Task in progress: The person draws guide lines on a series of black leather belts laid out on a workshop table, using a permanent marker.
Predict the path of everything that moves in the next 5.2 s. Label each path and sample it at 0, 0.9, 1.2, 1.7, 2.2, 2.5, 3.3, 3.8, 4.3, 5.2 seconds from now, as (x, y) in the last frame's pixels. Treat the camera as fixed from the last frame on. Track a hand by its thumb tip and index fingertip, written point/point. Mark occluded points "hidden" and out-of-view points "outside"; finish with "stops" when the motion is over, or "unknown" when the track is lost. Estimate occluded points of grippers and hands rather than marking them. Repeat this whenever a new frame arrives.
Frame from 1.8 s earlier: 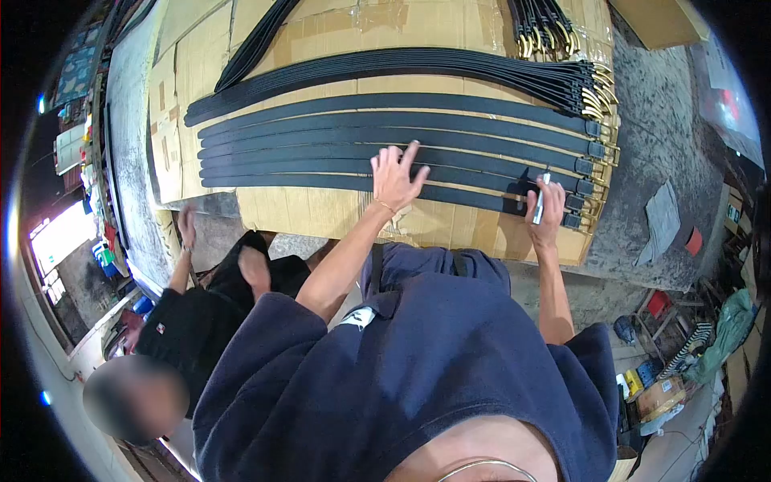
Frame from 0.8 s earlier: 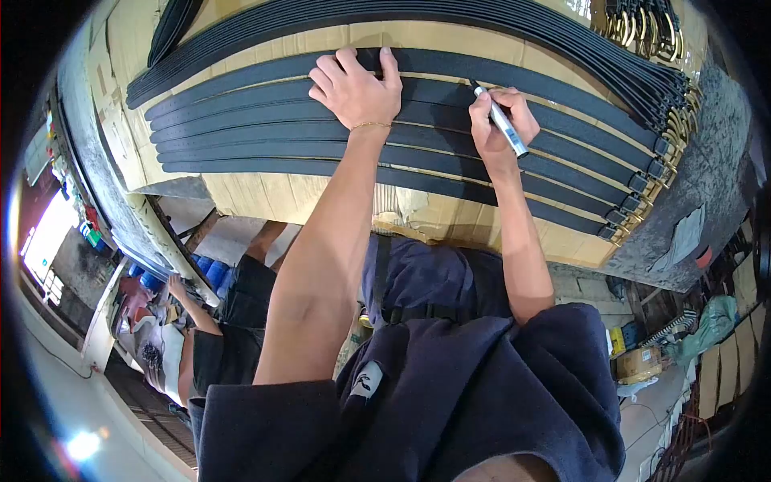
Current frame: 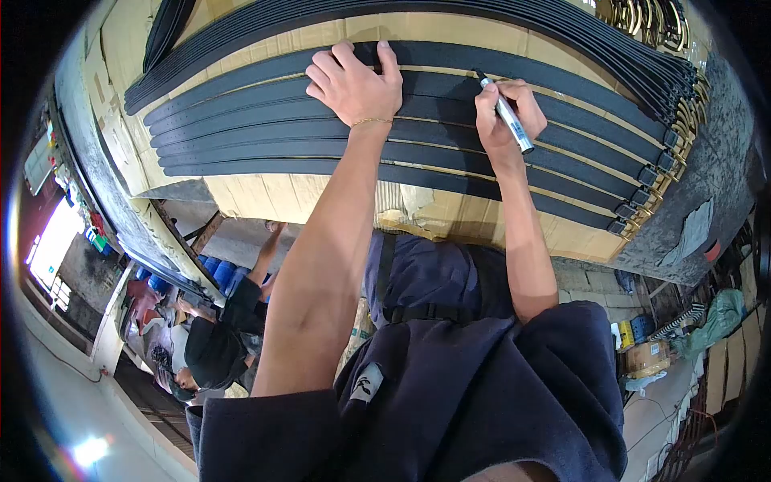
silver permanent marker: (506, 112) (517, 94) (518, 94) (527, 101) (545, 93) (551, 84) (559, 78) (560, 82) (565, 74) (576, 106)
right hand: (487, 85)/(497, 93) (479, 77)/(490, 74) (477, 77)/(489, 73) (489, 81)/(504, 77) (513, 79)/(520, 78) (514, 75)/(518, 70) (522, 63)/(533, 55) (531, 64)/(525, 67) (529, 57)/(526, 58) (557, 85)/(548, 78)

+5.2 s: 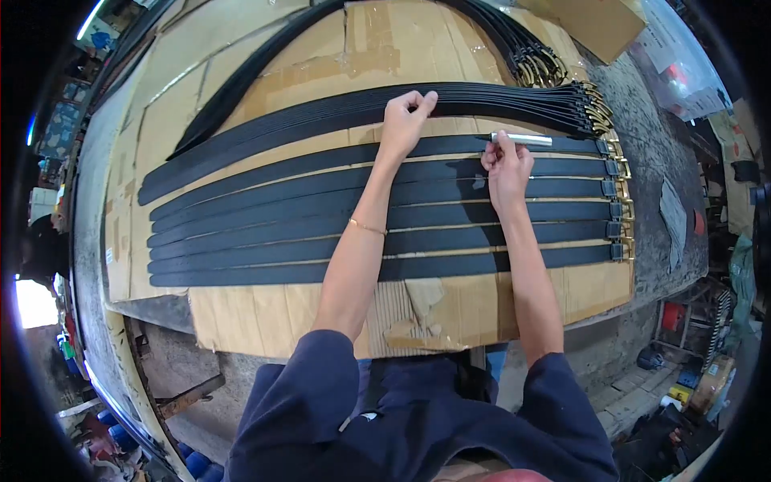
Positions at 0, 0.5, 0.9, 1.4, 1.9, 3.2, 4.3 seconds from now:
silver permanent marker: (520, 139) (493, 124) (490, 127) (494, 126) (490, 130) (487, 127) (484, 129)
left hand: (431, 92)/(420, 115) (439, 109)/(428, 121) (442, 138)/(435, 132) stops
right hand: (501, 129)/(495, 132) (466, 136)/(470, 136) (465, 141)/(467, 138) (465, 139)/(468, 137) (461, 142)/(465, 138) stops

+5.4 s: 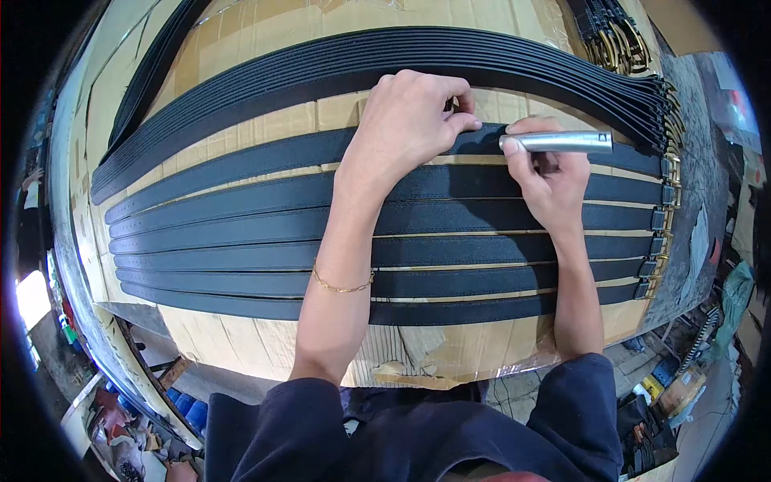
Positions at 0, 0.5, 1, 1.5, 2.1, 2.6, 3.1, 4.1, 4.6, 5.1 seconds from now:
silver permanent marker: (557, 142) (528, 150) (533, 148) (525, 154) (529, 153) (523, 158) (639, 157) (589, 155) stops
left hand: (469, 122)/(462, 112) (466, 121)/(460, 108) (466, 121)/(459, 110) (465, 120)/(462, 107) (464, 120)/(459, 108) (465, 121)/(460, 107) (467, 119)/(461, 109) (481, 149)/(469, 122) stops
right hand: (498, 145)/(506, 136) (474, 155)/(482, 141) (478, 155)/(484, 142) (474, 160)/(479, 143) (475, 158)/(481, 140) (471, 160)/(477, 144) (620, 119)/(623, 123) (555, 122)/(566, 145) stops

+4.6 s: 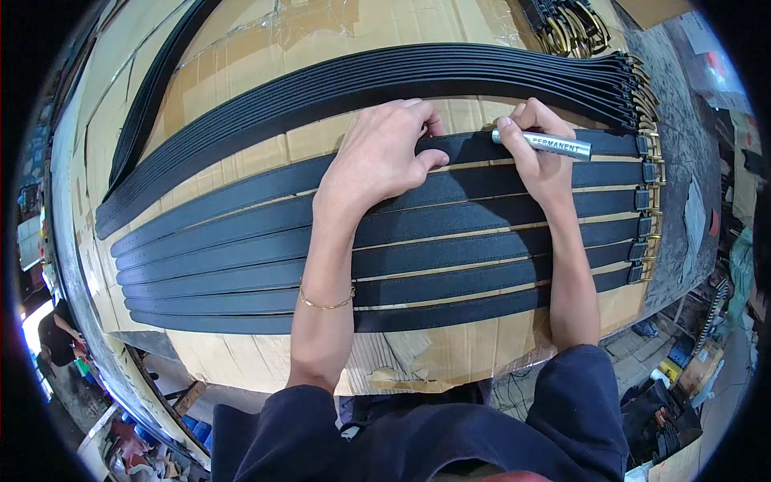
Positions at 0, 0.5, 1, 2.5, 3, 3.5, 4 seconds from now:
right hand: (501, 118)/(516, 137) (500, 120)/(514, 138) (504, 117)/(516, 136) (494, 131)/(514, 150) (497, 135)/(523, 152) (499, 131)/(525, 150) (487, 136)/(512, 153)

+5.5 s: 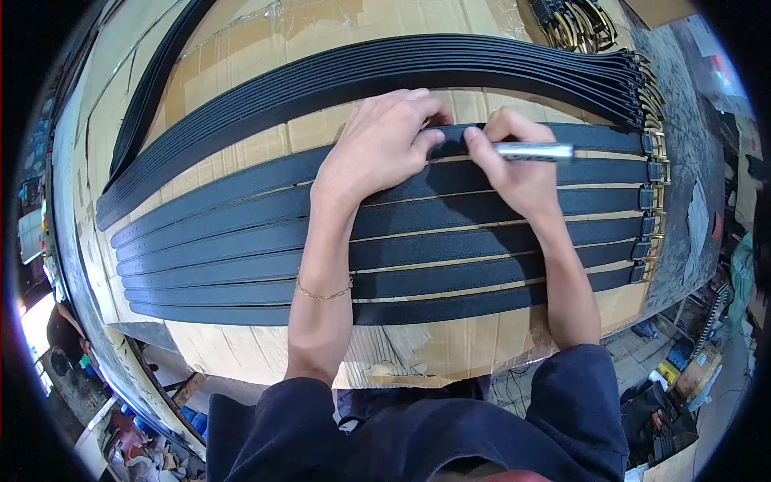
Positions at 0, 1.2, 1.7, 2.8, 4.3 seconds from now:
silver permanent marker: (525, 151) (515, 151) (502, 165) (519, 129) (522, 130)
left hand: (437, 136)/(438, 118) (424, 145)/(405, 126) (425, 143)/(407, 125) (392, 154)/(365, 144) (385, 150)/(367, 139)
right hand: (470, 131)/(491, 146) (462, 149)/(470, 145) (453, 156)/(463, 149) (475, 134)/(474, 116) (492, 124)/(485, 117)

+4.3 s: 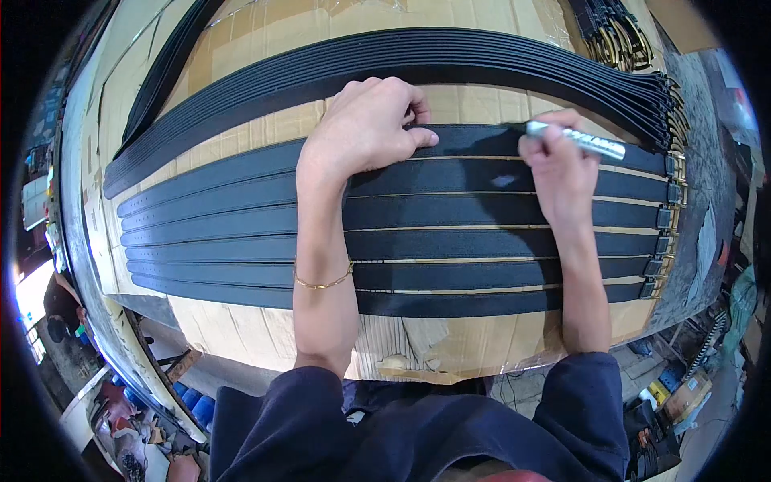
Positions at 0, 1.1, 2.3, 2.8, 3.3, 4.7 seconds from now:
silver permanent marker: (569, 139) (702, 192) (643, 161) (633, 158) (637, 159) (620, 168)
left hand: (427, 139)/(409, 126) (415, 147)/(407, 129) (546, 160)/(559, 133) stops
right hand: (541, 129)/(533, 121) (703, 175)/(696, 177) (628, 133)/(632, 158) (616, 130)/(623, 155) (618, 132)/(626, 155) (595, 149)/(607, 162)

